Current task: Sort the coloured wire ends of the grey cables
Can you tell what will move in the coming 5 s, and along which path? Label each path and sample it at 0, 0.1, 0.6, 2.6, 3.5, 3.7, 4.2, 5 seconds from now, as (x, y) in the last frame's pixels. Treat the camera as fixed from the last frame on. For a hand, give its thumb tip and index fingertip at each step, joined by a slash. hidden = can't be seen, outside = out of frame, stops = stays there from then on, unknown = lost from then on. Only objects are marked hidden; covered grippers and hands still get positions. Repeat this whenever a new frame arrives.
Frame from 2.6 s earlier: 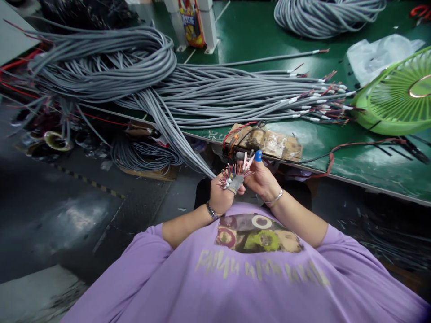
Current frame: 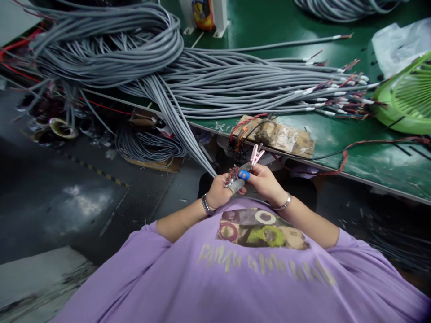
left hand: (248, 183)/(244, 189) (244, 178)/(243, 186) (241, 173)/(241, 182) (256, 175)/(251, 187) (257, 171)/(252, 181) (258, 173)/(251, 183) (255, 176)/(250, 189) (256, 173)/(249, 182)
right hand: (240, 174)/(243, 176) (239, 171)/(243, 177) (241, 170)/(244, 173) (273, 140)/(252, 154) unknown

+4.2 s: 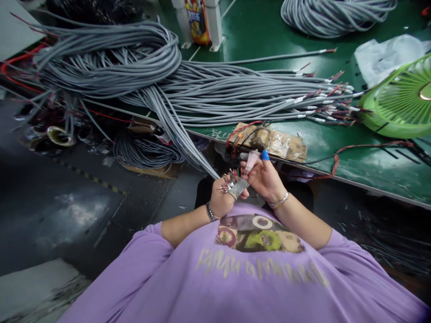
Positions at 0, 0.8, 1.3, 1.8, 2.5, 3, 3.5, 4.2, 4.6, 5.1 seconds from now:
left hand: (250, 182)/(247, 194) (252, 178)/(246, 187) (253, 178)/(246, 187) (247, 180)/(243, 189) (246, 185)/(237, 185) (247, 189)/(237, 190) (241, 186)/(238, 188) (247, 195)/(243, 186) (246, 191)/(240, 192) (248, 194)/(241, 193)
right hand: (263, 148)/(248, 159) (261, 147)/(248, 158) (261, 147)/(248, 159) (263, 148)/(249, 160) (258, 148)/(249, 158) (256, 148)/(250, 156) (264, 153)/(251, 166) (240, 187)/(242, 181) (244, 184)/(247, 182) (237, 183)/(241, 181)

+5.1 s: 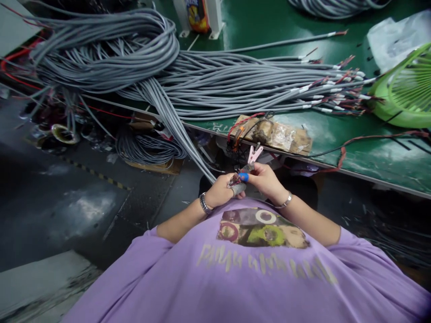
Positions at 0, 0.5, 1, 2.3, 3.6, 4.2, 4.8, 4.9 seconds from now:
left hand: (250, 189)/(243, 187) (241, 172)/(237, 179) (238, 170)/(235, 178) (239, 171)/(236, 182) (249, 175)/(243, 180) (250, 181)/(243, 190) (252, 173)/(246, 186) (254, 174)/(247, 187)
right hand: (238, 177)/(243, 176) (242, 173)/(246, 173) (240, 175)/(245, 174) (250, 171)/(246, 173) (261, 140)/(251, 152) (267, 139)/(250, 154) (263, 139)/(250, 153) (263, 139)/(250, 152)

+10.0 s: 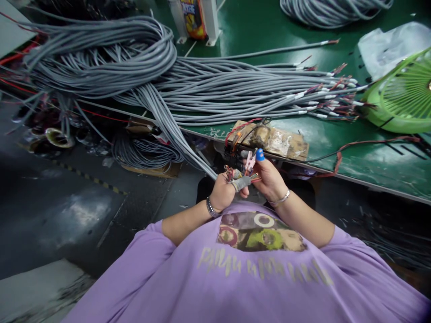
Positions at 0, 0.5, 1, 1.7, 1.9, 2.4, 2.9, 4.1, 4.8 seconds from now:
left hand: (252, 177)/(246, 189) (246, 182)/(242, 191) (245, 173)/(242, 185) (251, 187)/(243, 194) (255, 195)/(247, 198) (249, 182)/(244, 191) (241, 179)/(239, 188) stops
right hand: (261, 147)/(246, 158) (267, 146)/(248, 162) (259, 149)/(249, 161) (248, 179)/(249, 179) (244, 181)/(247, 181) (246, 181)/(249, 182) (243, 178)/(247, 181) (249, 171)/(249, 175) (242, 178)/(246, 180)

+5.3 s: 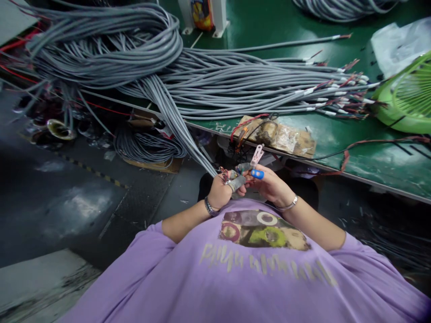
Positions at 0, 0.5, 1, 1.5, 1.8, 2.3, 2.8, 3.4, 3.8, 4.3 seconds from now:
left hand: (248, 178)/(243, 188) (250, 180)/(244, 190) (247, 178)/(243, 188) (250, 176)/(246, 187) (254, 171)/(249, 181) (255, 173)/(250, 186) (253, 176)/(250, 187) (254, 173)/(250, 184) (247, 174)/(245, 182) (253, 169)/(248, 178)
right hand: (251, 172)/(246, 173) (252, 172)/(248, 166) (245, 173)/(249, 167) (267, 151)/(255, 162) (267, 148)/(255, 162) (271, 140)/(254, 154) (267, 146)/(255, 160) (272, 142)/(253, 156) (274, 145)/(252, 160) (269, 148)/(262, 160)

